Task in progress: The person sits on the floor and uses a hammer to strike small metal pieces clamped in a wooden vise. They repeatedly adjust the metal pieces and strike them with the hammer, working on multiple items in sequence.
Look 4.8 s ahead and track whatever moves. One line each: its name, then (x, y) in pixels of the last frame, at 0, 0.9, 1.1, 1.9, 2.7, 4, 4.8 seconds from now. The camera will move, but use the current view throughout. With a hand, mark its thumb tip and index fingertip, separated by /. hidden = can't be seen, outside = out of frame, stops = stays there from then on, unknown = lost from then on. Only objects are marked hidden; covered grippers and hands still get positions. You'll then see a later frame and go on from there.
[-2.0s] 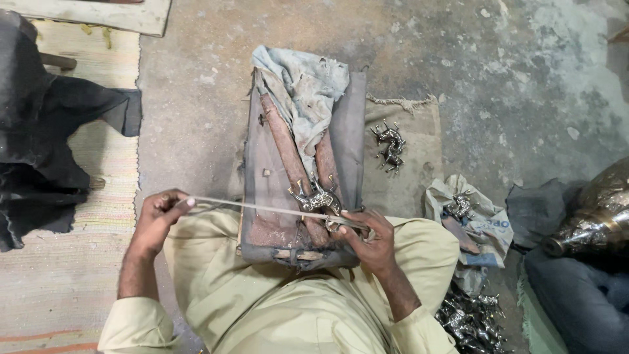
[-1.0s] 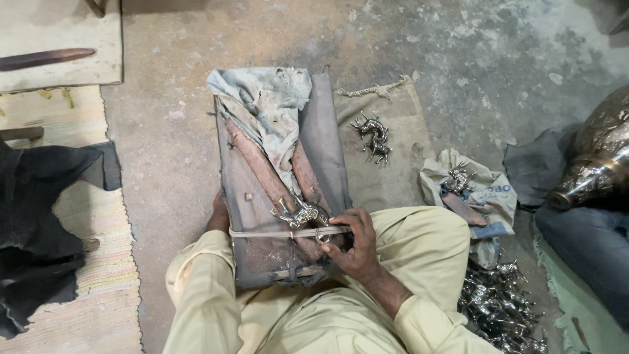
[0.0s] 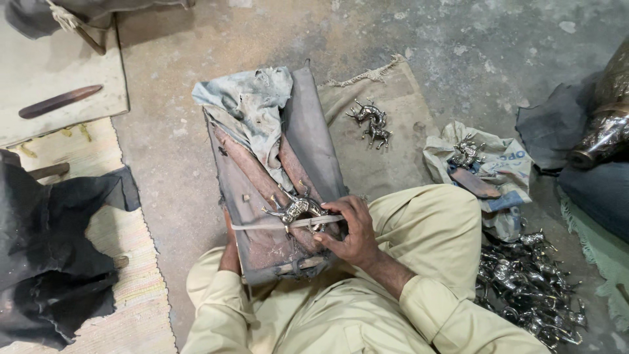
small metal chisel: hidden (250, 225) (267, 210) (316, 189) (320, 193) (333, 184) (333, 183)
dark wooden mallet bar: hidden hidden hidden (400, 146) (411, 115) (398, 107) (410, 108)
left hand: (256, 206)/(253, 200) (259, 226)/(252, 214) (278, 213)/(264, 197) (319, 191)/(312, 177) (323, 187)/(324, 181) (330, 190)/(328, 175) (332, 192)/(330, 178)
right hand: (315, 237)/(327, 205) (360, 190)/(360, 182) (354, 181)/(356, 179) (387, 160)/(379, 145) (398, 118)/(376, 114) (402, 114)/(381, 108) (407, 117)/(386, 108)

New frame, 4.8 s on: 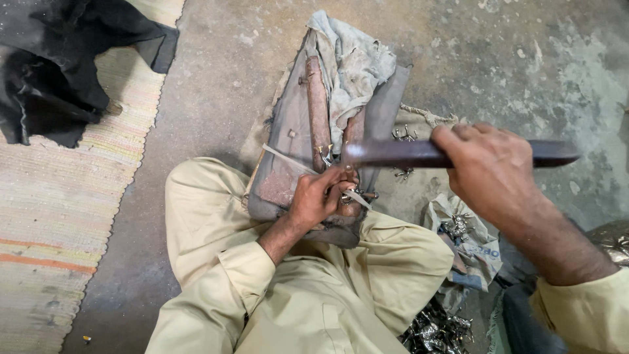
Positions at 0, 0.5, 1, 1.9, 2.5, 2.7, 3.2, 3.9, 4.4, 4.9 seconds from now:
dark wooden mallet bar: (460, 154) (454, 135) (454, 146) (441, 170) (444, 152) (452, 166) (451, 169) (451, 178) (455, 162) (455, 175)
right hand: (451, 160)/(442, 141) (454, 142)/(459, 123) (454, 158)/(445, 134) (429, 176)/(438, 160) (442, 170)/(444, 151) (444, 170)/(444, 150) (445, 172)/(445, 154) (444, 185)/(441, 163) (434, 174)/(442, 161) (448, 177)/(446, 157)

